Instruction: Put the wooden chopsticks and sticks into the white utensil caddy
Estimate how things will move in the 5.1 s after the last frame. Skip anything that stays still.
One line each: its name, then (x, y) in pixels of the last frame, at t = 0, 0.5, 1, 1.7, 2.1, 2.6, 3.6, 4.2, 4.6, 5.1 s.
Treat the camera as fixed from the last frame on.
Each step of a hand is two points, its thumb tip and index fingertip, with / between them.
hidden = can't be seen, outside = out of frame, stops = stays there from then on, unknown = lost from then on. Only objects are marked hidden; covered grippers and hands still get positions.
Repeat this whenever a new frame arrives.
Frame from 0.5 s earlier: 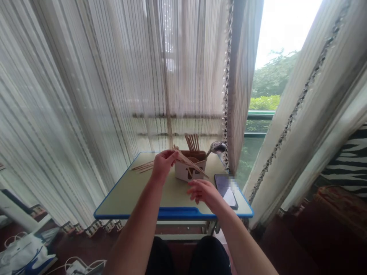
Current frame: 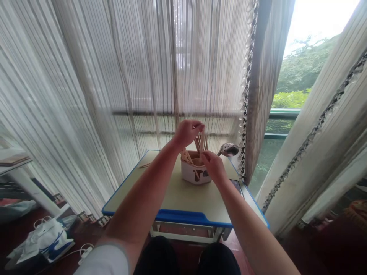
light wooden chopsticks: (201, 145) (193, 153) hidden hidden hidden hidden hidden hidden hidden hidden
light wooden chopsticks: hidden hidden hidden (164, 165) (164, 168) (156, 173) (198, 148) hidden hidden hidden
left hand: (204, 125)/(204, 129) (193, 143)/(193, 144) (173, 140)/(173, 136) (155, 168)/(155, 168) (154, 172)/(155, 172) (147, 171)/(151, 170) (200, 137)/(199, 133) (183, 142)/(183, 137) (152, 162)/(154, 157) (157, 164)/(154, 159)
right hand: (204, 155)/(202, 153) (200, 160)/(197, 156) (193, 168)/(190, 160) (172, 172)/(170, 171) (168, 177)/(167, 179) (169, 184)/(166, 175) (201, 160)/(198, 160) (198, 178)/(199, 173) (171, 179)/(169, 174) (170, 173)/(169, 167)

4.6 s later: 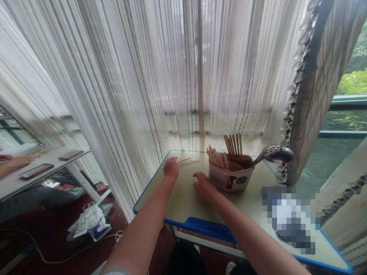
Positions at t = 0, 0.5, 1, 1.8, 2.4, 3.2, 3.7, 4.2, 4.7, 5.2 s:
light wooden chopsticks: hidden (186, 162) (187, 167) (194, 181) (247, 144) (226, 159) hidden hidden hidden hidden
light wooden chopsticks: hidden hidden hidden hidden hidden hidden (185, 163) (185, 163) (180, 169) (183, 184)
left hand: (176, 162)/(178, 157) (180, 164)/(177, 159) (179, 168)/(180, 168) (193, 182)/(197, 173) (239, 139)/(234, 133) (233, 145)/(233, 145) (180, 149)/(176, 141) (171, 167)/(171, 163) (174, 168)/(173, 164) (174, 187)/(175, 187)
right hand: (197, 182)/(194, 176) (194, 176)/(193, 169) (195, 177)/(194, 171) (196, 189)/(194, 187) (246, 149)/(242, 151) (230, 166)/(227, 168) (207, 187)/(199, 181) (184, 167)/(184, 162) (185, 167)/(186, 167) (190, 183)/(190, 182)

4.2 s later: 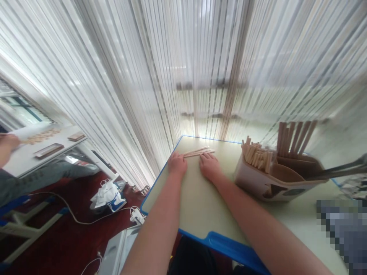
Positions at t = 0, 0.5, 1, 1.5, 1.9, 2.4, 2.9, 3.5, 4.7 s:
light wooden chopsticks: (198, 154) (195, 160) (200, 182) (239, 181) (313, 173) (294, 157) (292, 150) (270, 152) (268, 152)
left hand: (184, 158)/(184, 153) (188, 160)/(187, 156) (189, 188)/(191, 187) (233, 219)/(229, 206) (307, 242)/(279, 211) (332, 149)/(302, 146) (348, 136)/(317, 133) (292, 137)/(279, 135) (276, 137)/(270, 134)
right hand: (201, 160)/(200, 153) (203, 160)/(203, 160) (213, 187)/(211, 184) (273, 221)/(256, 207) outside (354, 196)/(338, 184) (304, 171)/(294, 168) (287, 171)/(282, 169) (288, 168)/(281, 167)

